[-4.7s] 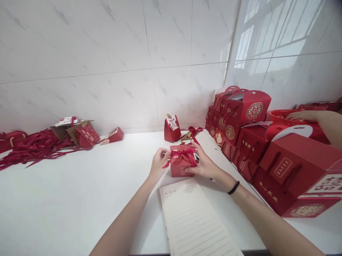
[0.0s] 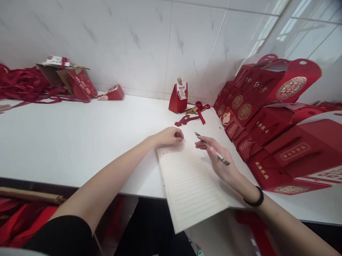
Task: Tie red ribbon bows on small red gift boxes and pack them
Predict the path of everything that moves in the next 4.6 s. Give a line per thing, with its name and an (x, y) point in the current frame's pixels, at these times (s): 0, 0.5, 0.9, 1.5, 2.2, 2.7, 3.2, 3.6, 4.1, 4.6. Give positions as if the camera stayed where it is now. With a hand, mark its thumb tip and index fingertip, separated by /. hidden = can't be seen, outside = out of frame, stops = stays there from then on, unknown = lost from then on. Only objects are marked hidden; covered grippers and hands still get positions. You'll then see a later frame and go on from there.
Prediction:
red gift box with white label and gold loop: (178, 97) (178, 97) (178, 97) (178, 97) (178, 97) (178, 97) (178, 97) (180, 96) (181, 93) (183, 137)
clear pen with black grip: (213, 149) (202, 140) (200, 142) (199, 142) (199, 142) (223, 134) (204, 134) (200, 135) (191, 141) (217, 131)
lined paper notebook: (190, 185) (190, 185) (190, 185) (190, 185) (190, 185) (190, 185) (190, 185) (190, 185) (186, 169) (197, 175)
left hand: (181, 140)/(183, 141) (170, 143)/(177, 134) (169, 138)/(176, 133) (169, 150)/(180, 137) (171, 150)/(180, 138) (168, 126)/(169, 124) (174, 107)/(164, 100) (177, 86)/(175, 85) (170, 74)/(168, 75) (175, 117)/(174, 118)
right hand: (204, 146)/(196, 143) (182, 138)/(184, 142) (177, 145)/(188, 150) (179, 147)/(187, 151) (180, 146)/(189, 150) (204, 122)/(206, 129) (200, 123)/(197, 132) (196, 126)/(196, 133) (183, 147)/(185, 134) (213, 115)/(207, 113)

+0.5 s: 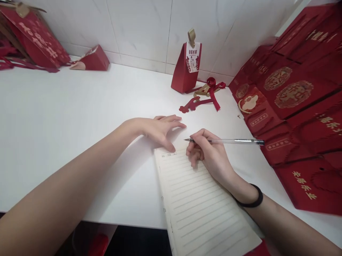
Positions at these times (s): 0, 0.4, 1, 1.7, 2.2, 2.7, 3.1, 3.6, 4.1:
red gift box with white label and gold loop: (186, 68) (186, 68) (186, 68) (186, 68) (186, 68) (186, 68) (188, 66) (200, 54) (198, 137)
clear pen with black grip: (226, 142) (219, 142) (218, 142) (218, 141) (252, 129) (222, 127) (215, 128) (201, 136) (272, 136)
lined paper notebook: (203, 206) (203, 206) (203, 206) (203, 206) (203, 206) (203, 206) (203, 206) (195, 176) (245, 255)
left hand: (172, 137)/(182, 125) (171, 129)/(180, 122) (171, 149)/(186, 128) (174, 150)/(185, 130) (170, 113)/(171, 110) (179, 83)/(164, 71) (186, 48)/(183, 46) outside/(178, 2) (187, 102)/(185, 104)
right hand: (192, 135)/(194, 140) (183, 142)/(198, 152) (185, 145)/(198, 152) (187, 145)/(200, 152) (226, 110)/(225, 120) (219, 111)/(211, 123) (211, 114)/(209, 124) (190, 144)/(193, 125) (274, 101)/(255, 97)

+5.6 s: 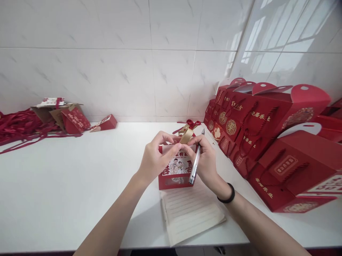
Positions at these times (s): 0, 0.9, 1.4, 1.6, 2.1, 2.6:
left hand: (179, 145)/(173, 144) (174, 151)/(182, 142) (174, 151)/(183, 142) (174, 150)/(183, 142) (174, 150)/(181, 141) (175, 150)/(180, 142)
right hand: (182, 144)/(190, 148) (183, 153)/(187, 154) (184, 151)/(188, 154) (184, 150)/(189, 153) (183, 149)/(196, 151) (183, 148)/(194, 151)

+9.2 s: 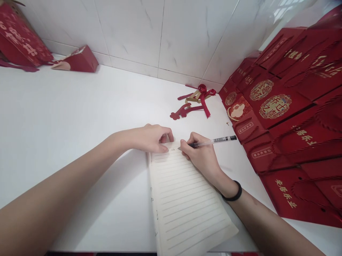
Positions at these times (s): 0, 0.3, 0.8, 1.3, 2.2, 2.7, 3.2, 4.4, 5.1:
red gift box with cartoon wedding couple: (80, 60) (80, 60) (80, 60) (80, 60) (80, 60) (74, 60) (84, 70) (171, 170) (140, 109)
clear pen with black grip: (209, 143) (209, 142) (211, 141) (216, 139) (213, 140) (205, 140) (198, 141) (237, 167) (183, 133)
lined paper notebook: (187, 201) (187, 201) (187, 201) (187, 201) (187, 201) (187, 201) (187, 201) (187, 201) (180, 168)
left hand: (166, 151)/(170, 145) (166, 150)/(170, 145) (166, 151)/(170, 145) (166, 151)/(170, 145) (73, 91)/(68, 82) (71, 63)/(57, 54) (64, 60)/(71, 61) (198, 140)/(197, 120) (93, 66)/(127, 83)
right hand: (181, 142)/(193, 149) (182, 142)/(194, 148) (184, 141)/(196, 148) (189, 140)/(200, 146) (193, 127)/(190, 136) unknown

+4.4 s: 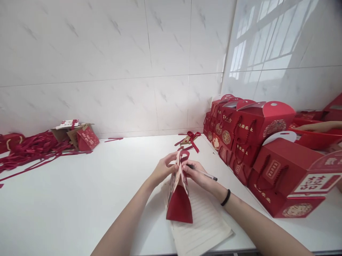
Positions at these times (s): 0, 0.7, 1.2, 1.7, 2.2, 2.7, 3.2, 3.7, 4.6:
red gift box with cartoon wedding couple: (179, 193) (153, 158) (158, 159) (168, 165) (177, 175) (177, 177) (177, 179) stops
clear pen with black grip: (201, 173) (182, 167) (191, 171) (201, 175) (208, 171) stops
lined paper notebook: (198, 222) (185, 190) (188, 202) (193, 225) stops
left hand: (179, 164)/(182, 156) (136, 145)/(148, 147) (141, 146)/(150, 146) (156, 148)/(156, 155) (171, 157)/(168, 164) (176, 156)/(172, 156) (176, 156)/(172, 157) (175, 157)/(181, 154) (174, 161)/(179, 152)
right hand: (182, 165)/(180, 169) (175, 161)/(176, 161) unknown

